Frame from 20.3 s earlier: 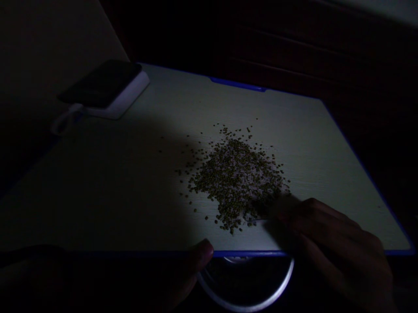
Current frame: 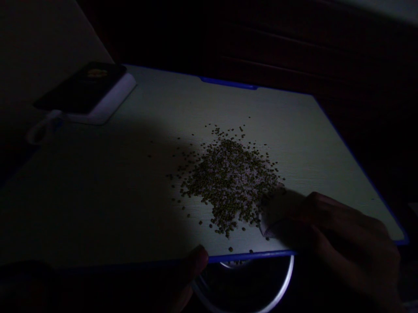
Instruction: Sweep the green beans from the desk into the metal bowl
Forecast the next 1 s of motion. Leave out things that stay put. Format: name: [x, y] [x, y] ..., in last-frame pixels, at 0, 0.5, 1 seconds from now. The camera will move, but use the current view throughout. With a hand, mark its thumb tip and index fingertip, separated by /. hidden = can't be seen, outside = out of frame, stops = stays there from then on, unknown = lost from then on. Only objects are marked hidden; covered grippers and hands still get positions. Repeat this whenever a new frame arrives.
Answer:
clear plastic spoon: [274, 215] [272, 205] [273, 211]
right hand: [304, 228]/[296, 225] [305, 221]/[295, 216] [305, 231]/[295, 223]

